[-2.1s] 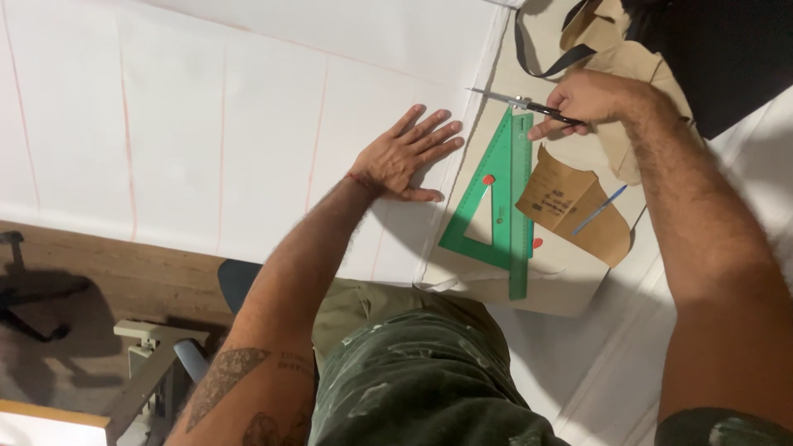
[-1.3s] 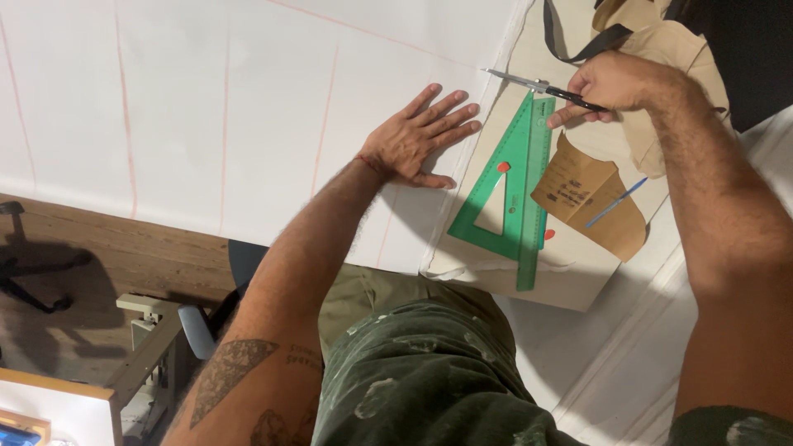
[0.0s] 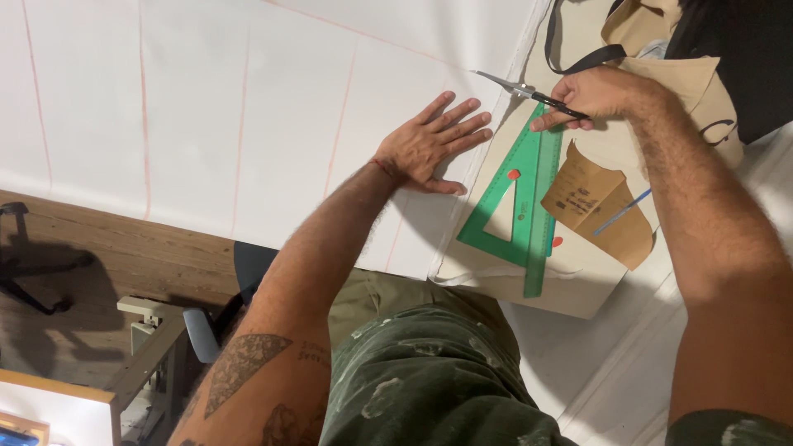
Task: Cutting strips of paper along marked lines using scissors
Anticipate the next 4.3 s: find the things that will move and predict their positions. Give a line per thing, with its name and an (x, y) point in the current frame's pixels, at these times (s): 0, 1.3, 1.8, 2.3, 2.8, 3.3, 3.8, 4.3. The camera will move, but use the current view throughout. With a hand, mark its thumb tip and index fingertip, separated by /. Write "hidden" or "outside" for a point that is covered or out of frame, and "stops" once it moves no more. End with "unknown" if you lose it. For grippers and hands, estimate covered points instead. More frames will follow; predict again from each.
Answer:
black-handled scissors: (525, 92) (491, 81) (470, 77) (454, 68) (439, 62) (423, 56) (405, 53) (397, 48)
right hand: (529, 133)/(553, 128) (490, 119)/(521, 116) (474, 116)/(503, 109) (461, 107)/(486, 104) (443, 104)/(473, 100) (432, 98)/(463, 93) (412, 95)/(448, 87) (405, 93)/(436, 86)

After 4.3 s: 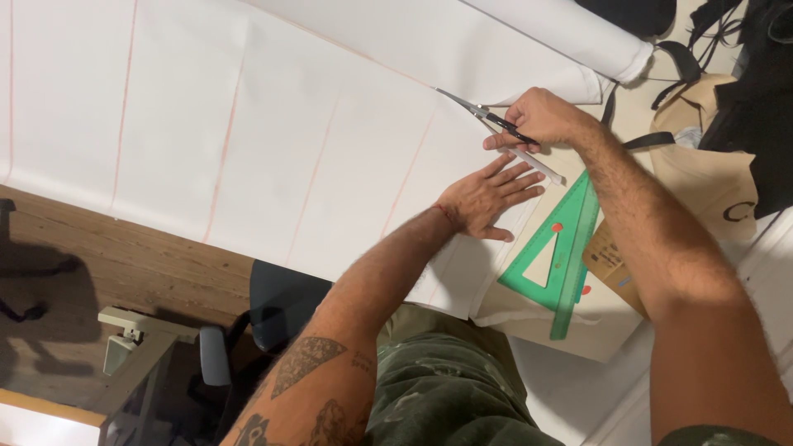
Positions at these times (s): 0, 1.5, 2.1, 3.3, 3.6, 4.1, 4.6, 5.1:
black-handled scissors: (482, 113) (442, 93) (429, 85) (533, 193) (547, 233) (405, 214) outside outside
left hand: (514, 242)/(543, 187) (511, 244)/(542, 187) (510, 242)/(543, 187) (511, 266)/(511, 228) (454, 264)/(445, 243) (121, 282)/(106, 275) (5, 291)/(8, 283) outside
right hand: (485, 152)/(510, 149) (443, 133)/(477, 130) (438, 127)/(466, 124) (512, 209)/(518, 217) (519, 243)/(520, 240) (382, 253)/(403, 216) outside/(25, 241) outside

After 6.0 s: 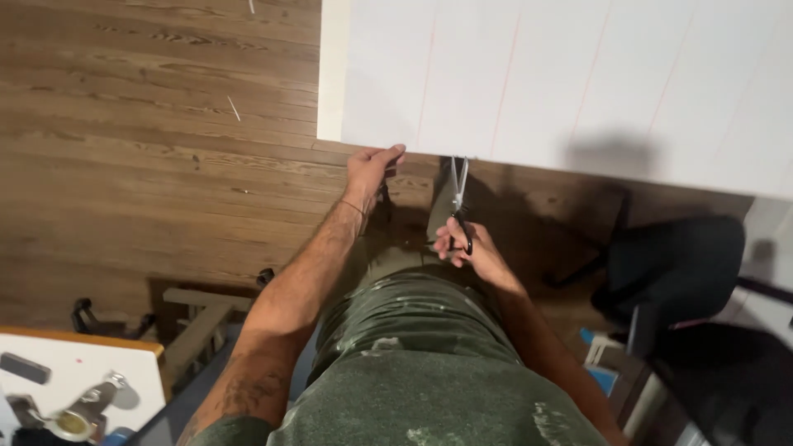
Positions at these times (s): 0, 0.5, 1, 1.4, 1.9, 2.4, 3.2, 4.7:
black-handled scissors: (458, 203) (415, 184) (416, 171) (412, 170) (411, 171) (410, 173) (410, 164) (415, 114)
left hand: (403, 147)/(396, 151) (402, 150)/(394, 145) (402, 151)/(396, 146) (401, 149)/(394, 151) (399, 149)/(391, 153) (384, 159)/(399, 150) (391, 165)/(406, 142) (382, 175)/(405, 147)
right hand: (448, 215)/(439, 233) (401, 195)/(396, 210) (397, 186)/(398, 200) (392, 185)/(396, 200) (391, 186)/(394, 203) (390, 187)/(393, 206) (390, 176)/(395, 196) (391, 129)/(396, 151)

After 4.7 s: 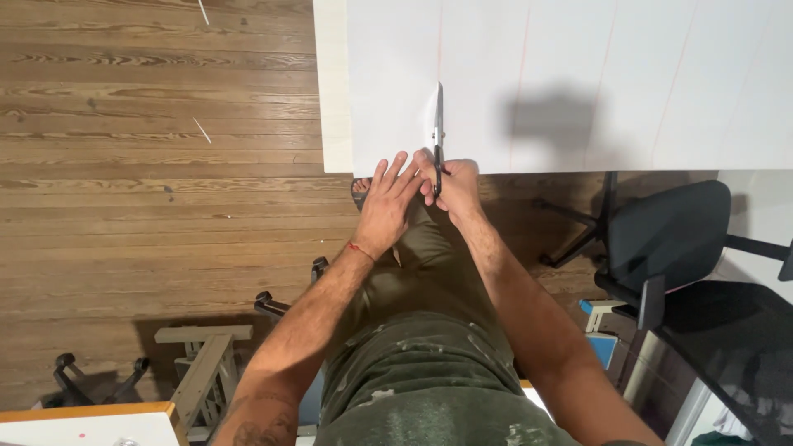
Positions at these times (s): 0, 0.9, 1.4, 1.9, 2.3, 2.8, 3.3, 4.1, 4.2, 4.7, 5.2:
black-handled scissors: (439, 138) (440, 97) (444, 70) (441, 46) (441, 28) (441, 9) outside outside outside (512, 193) (509, 217)
white paper strip: (394, 77) (394, 77) (394, 77) (394, 77) (394, 77) (394, 77) (394, 77) (390, 44) (391, 39) (389, 18) (441, 118)
left hand: (404, 201)/(427, 171) (415, 205)/(434, 165) (426, 207)/(443, 166) (426, 211)/(442, 164) (425, 214)/(440, 163) (424, 213)/(440, 162) (425, 211)/(441, 161) (425, 209)/(441, 160) (424, 208)/(441, 159) (428, 200)/(443, 155) (430, 192)/(444, 158)
right hand: (415, 157)/(421, 178) (417, 115)/(425, 142) (418, 88)/(427, 115) (414, 63)/(425, 95) (415, 48)/(425, 79) (414, 28)/(425, 61) (416, 9)/(426, 45) outside/(426, 4) outside/(427, 3) (496, 207)/(488, 226) (500, 230)/(487, 246)

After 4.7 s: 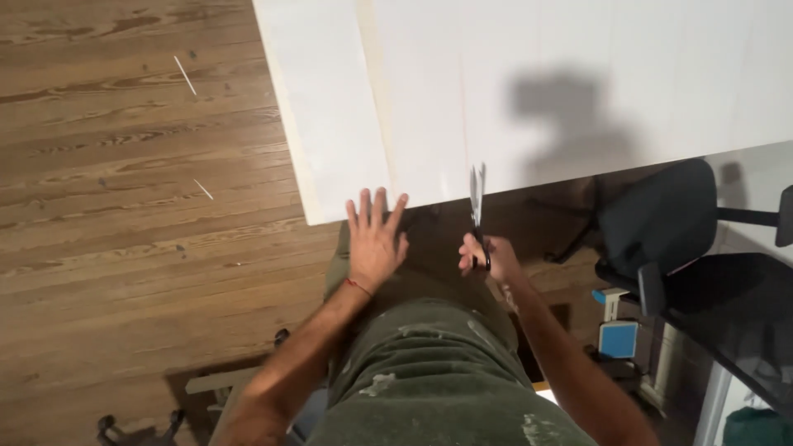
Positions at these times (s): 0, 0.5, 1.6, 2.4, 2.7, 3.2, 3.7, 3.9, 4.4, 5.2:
black-handled scissors: (477, 219) (481, 239) (473, 218) (472, 216) (471, 215) (473, 197) (473, 176) (472, 166) (472, 137) (469, 97)
white paper strip: (332, 99) (323, 115) stops
left hand: (403, 236)/(408, 196) (404, 228)/(410, 197) (400, 221)/(405, 197) (453, 229)/(463, 193) (461, 225)/(466, 193) (464, 231)/(467, 194) (462, 234)/(465, 195) (459, 236)/(465, 195) (458, 237)/(465, 193) (466, 229)/(476, 187)
right hand: (463, 235)/(461, 252) (473, 253)/(467, 269) (459, 237)/(466, 252) (458, 235)/(464, 251) (458, 232)/(463, 248) (458, 214)/(464, 233) (456, 191)/(463, 212) (454, 183)/(462, 204) (453, 155)/(462, 177) (450, 114)/(461, 140)

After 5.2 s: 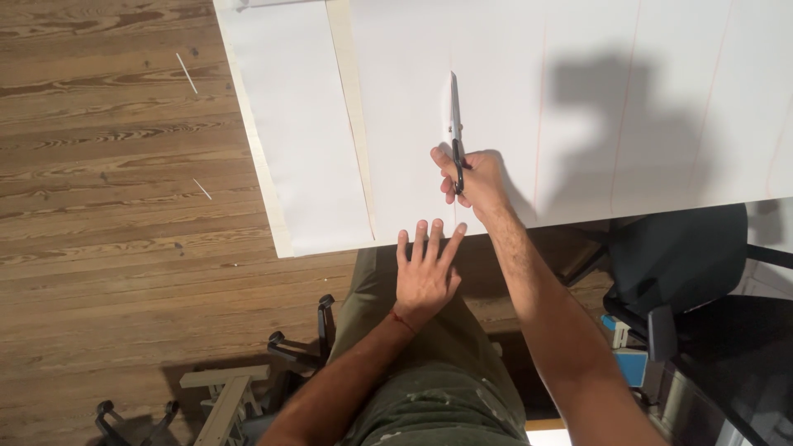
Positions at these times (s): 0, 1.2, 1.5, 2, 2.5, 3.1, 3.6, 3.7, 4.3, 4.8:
black-handled scissors: (456, 130) (452, 105) (452, 88) (448, 56) (471, 124) (539, 267) (528, 244) stops
white paper strip: (406, 119) (406, 119) (406, 119) (406, 119) (409, 123) (400, 156) (425, 196) stops
left hand: (450, 268)/(462, 227) (457, 270)/(466, 233) (457, 271)/(467, 234) (457, 272)/(466, 235) (455, 266)/(466, 230) (452, 244)/(462, 220) (448, 237)/(460, 219) (448, 236)/(461, 219) (468, 243)/(481, 216) (503, 247)/(522, 213)
right hand: (433, 149)/(446, 176) (429, 123)/(442, 151) (427, 105)/(441, 135) (424, 74)/(438, 106) (451, 142)/(465, 170) (527, 285)/(523, 299) (515, 264)/(515, 280) stops

